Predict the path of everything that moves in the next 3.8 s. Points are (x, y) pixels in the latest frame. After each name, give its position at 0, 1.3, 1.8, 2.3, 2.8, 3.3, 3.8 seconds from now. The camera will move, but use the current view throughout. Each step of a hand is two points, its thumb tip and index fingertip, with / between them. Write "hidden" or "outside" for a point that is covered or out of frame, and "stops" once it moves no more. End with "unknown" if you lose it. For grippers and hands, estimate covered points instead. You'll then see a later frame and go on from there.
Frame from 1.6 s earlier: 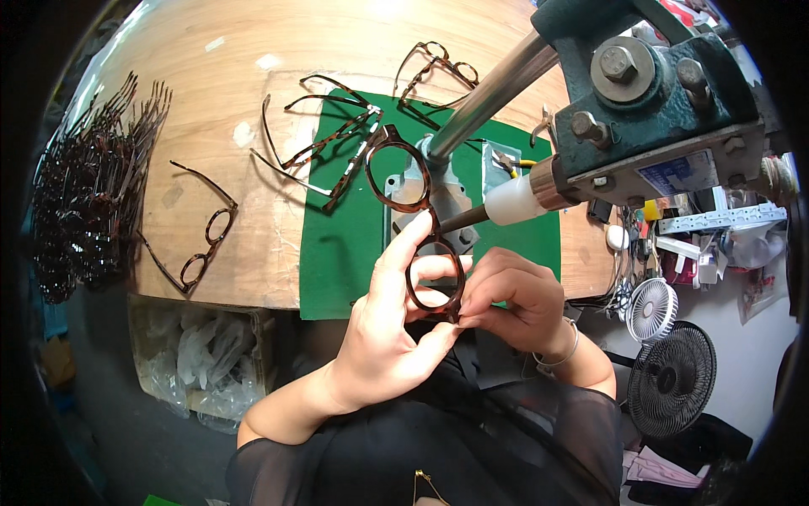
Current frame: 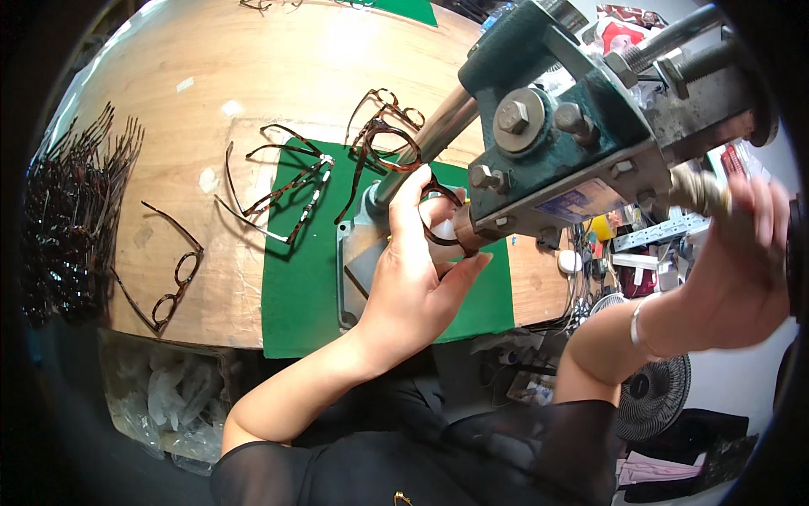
round tortoiseshell eyeglass frame: (421, 181) (312, 246) (324, 240) (289, 244) (290, 258) (375, 320) (389, 366)
cloth-wrapped press lever: (727, 200) hidden (711, 184) (686, 174) (709, 179) stops
left hand: (482, 257)/(431, 168) (385, 323)/(306, 228) (393, 314)/(321, 224) (352, 320)/(277, 230) (334, 314)/(277, 245) (378, 328)/(384, 332) (402, 373)/(401, 334)

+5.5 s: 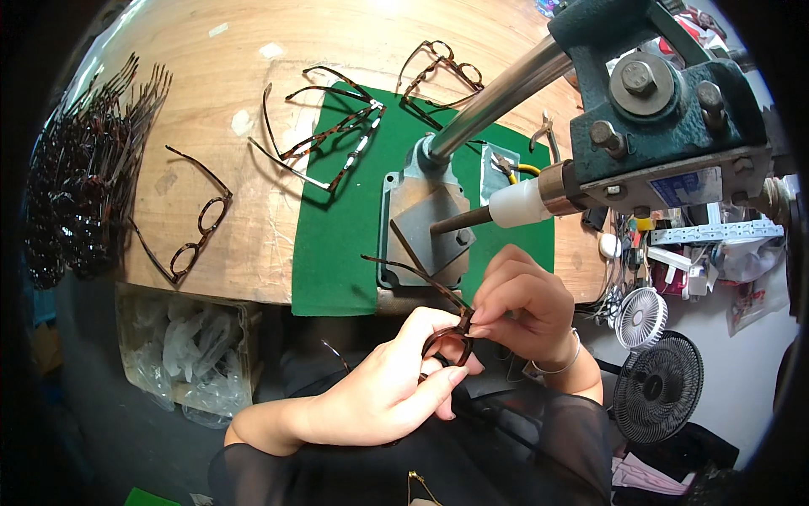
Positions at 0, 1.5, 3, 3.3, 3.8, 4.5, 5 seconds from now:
round tortoiseshell eyeglass frame: (445, 354) (525, 278) (215, 217) (225, 240) stops
round tortoiseshell eyeglass frame: (329, 133) (329, 133) (329, 133) (329, 133) (344, 88) (268, 134) (341, 162)
left hand: (453, 376)/(463, 324) (538, 233)/(509, 181) (245, 209)/(240, 191) (345, 164)/(328, 135) (346, 86)/(354, 71) (219, 163)/(234, 152) (370, 250)/(340, 181)

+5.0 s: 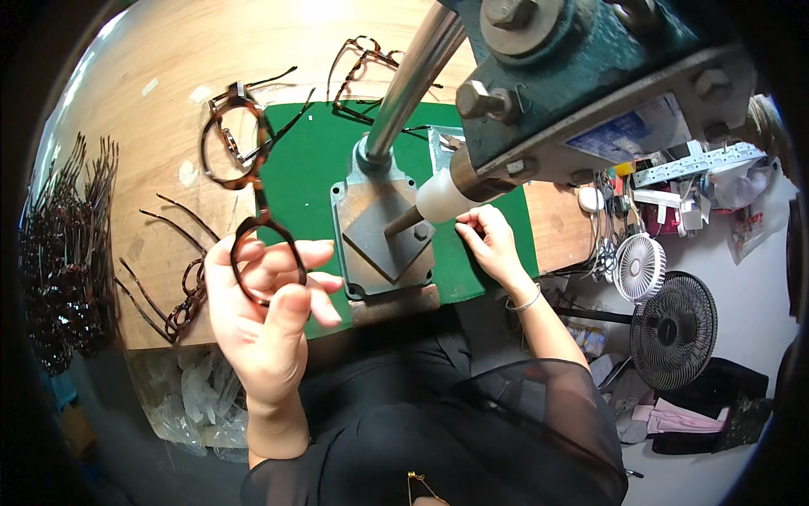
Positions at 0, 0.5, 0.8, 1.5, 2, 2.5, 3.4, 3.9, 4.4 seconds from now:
round tortoiseshell eyeglass frame: (257, 202) (365, 230) (379, 236) (391, 233) (383, 148) (412, 118) (315, 199) (335, 203) (365, 311)
left hand: (288, 289)/(256, 224) (417, 326)/(350, 223) (412, 335)/(366, 229) (421, 331)/(376, 230) (461, 255)/(378, 134) (481, 209)/(413, 105) (418, 303)/(306, 195) (389, 291)/(322, 196) (322, 288)/(352, 292)
right hand: (461, 226)/(465, 221) (460, 244)/(467, 240) (421, 324)/(427, 312) (428, 330)/(431, 315) (639, 231)/(634, 200) unknown

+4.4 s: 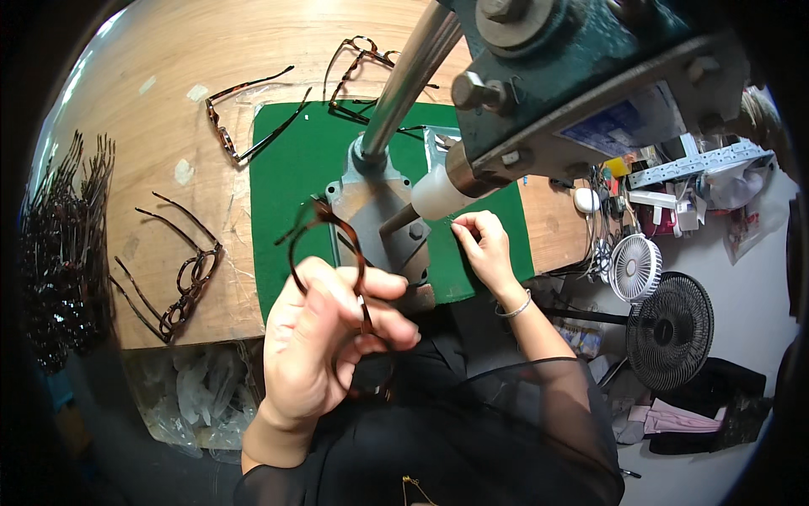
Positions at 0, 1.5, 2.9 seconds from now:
round tortoiseshell eyeglass frame: (359, 310) (412, 348) (417, 359)
left hand: (315, 285)/(345, 291) (424, 363)/(426, 305) (434, 369)/(434, 299)
right hand: (456, 227)/(460, 226) (429, 313)/(433, 302) (440, 315)/(447, 302)

